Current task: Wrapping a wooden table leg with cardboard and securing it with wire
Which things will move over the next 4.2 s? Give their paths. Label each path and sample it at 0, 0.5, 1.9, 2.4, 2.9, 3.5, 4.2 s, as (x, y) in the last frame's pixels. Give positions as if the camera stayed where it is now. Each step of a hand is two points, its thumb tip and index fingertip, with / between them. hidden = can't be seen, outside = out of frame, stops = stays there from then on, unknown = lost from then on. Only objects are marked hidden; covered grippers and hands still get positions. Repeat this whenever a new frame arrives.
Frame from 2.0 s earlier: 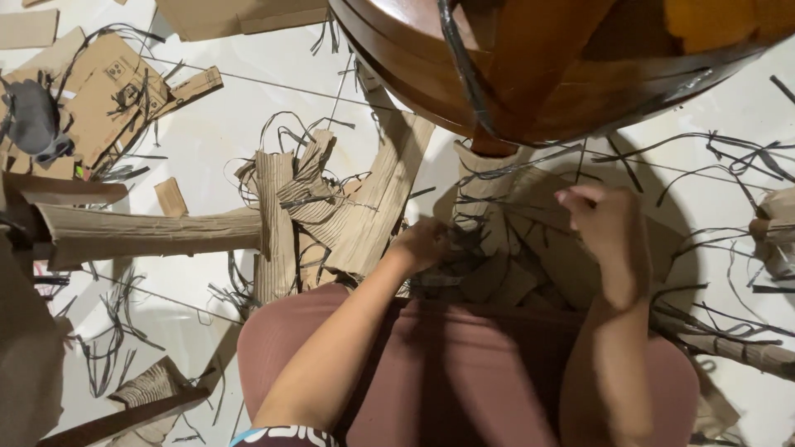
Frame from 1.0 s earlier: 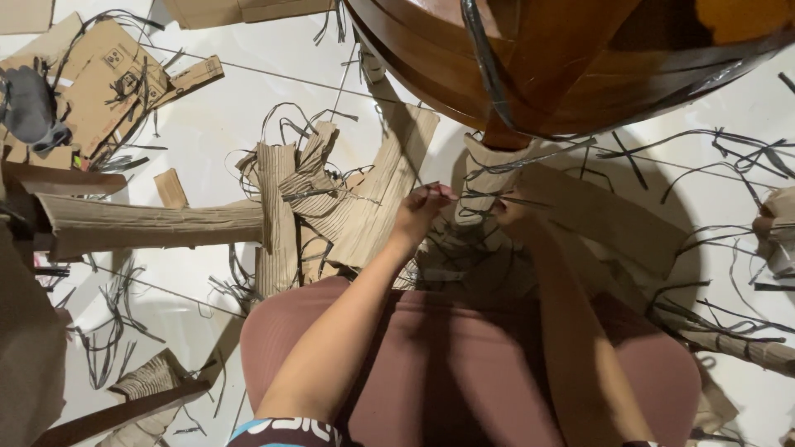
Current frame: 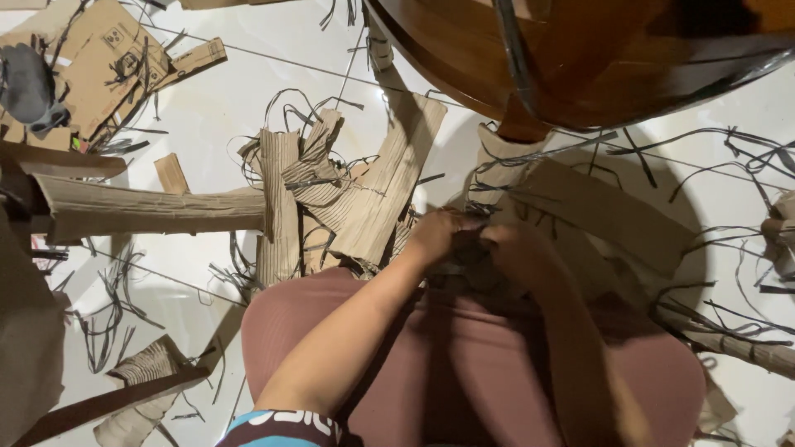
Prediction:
black plastic tie string: (473, 227) (475, 224) (467, 222) (464, 221) (467, 218) stops
left hand: (458, 231)/(477, 229) (478, 228)/(475, 230) (460, 227)/(460, 230) (459, 212)/(459, 214) (458, 215)/(457, 221) (433, 197)/(445, 196) (433, 185)/(434, 182)
right hand: (488, 247)/(485, 247) (480, 233)/(476, 228) (485, 225)/(476, 219) (458, 227)/(469, 229) (467, 232)/(470, 223) (510, 214)/(501, 213) (479, 222)/(480, 225)

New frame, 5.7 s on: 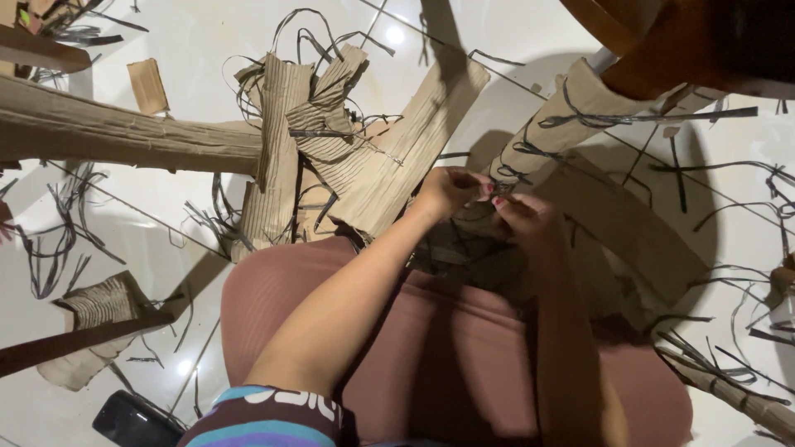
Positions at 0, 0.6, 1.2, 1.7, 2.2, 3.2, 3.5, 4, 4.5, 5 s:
left hand: (496, 189)/(492, 182) (493, 192)/(487, 181) (495, 187)/(496, 181) (495, 188)/(493, 181) (486, 180)/(489, 181) (497, 184)/(490, 178) (492, 187)/(482, 181) (480, 172)/(476, 173) (480, 166)/(478, 165) (495, 184)/(483, 166)
right hand: (492, 201)/(498, 201) (499, 193)/(505, 193) (491, 188)/(496, 184) (499, 191)/(500, 186) (489, 188)/(498, 178) (501, 187)/(494, 196) (489, 192)/(494, 195) (511, 186)/(503, 207) (519, 191)/(525, 174) (488, 183)/(501, 177)

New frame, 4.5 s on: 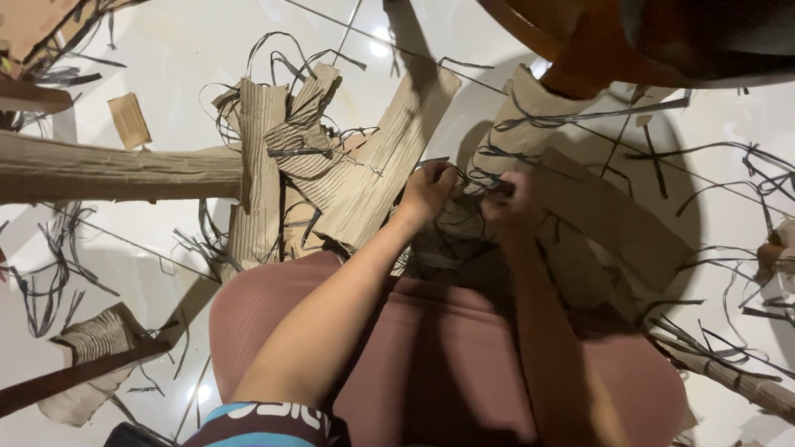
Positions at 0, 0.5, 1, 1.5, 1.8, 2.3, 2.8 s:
round wooden table with cardboard-wrapped legs: (627, 40) (627, 40) (614, 17) (611, 6) (585, 7) outside outside
black plastic tie string: (478, 183) (470, 179) (466, 181) (466, 180) (484, 189) (536, 185) (587, 191)
left hand: (457, 171)/(456, 170) (471, 188)/(458, 172) (477, 194)/(459, 173) (470, 198)/(455, 179) (487, 206)/(482, 180) (475, 202)/(477, 183) (476, 205)/(484, 190)
right hand: (498, 192)/(502, 175) (468, 187)/(481, 179) (462, 189)/(473, 172) (459, 195)/(470, 173) (470, 206)/(478, 185) (520, 205)/(534, 182) (563, 199)/(582, 174)

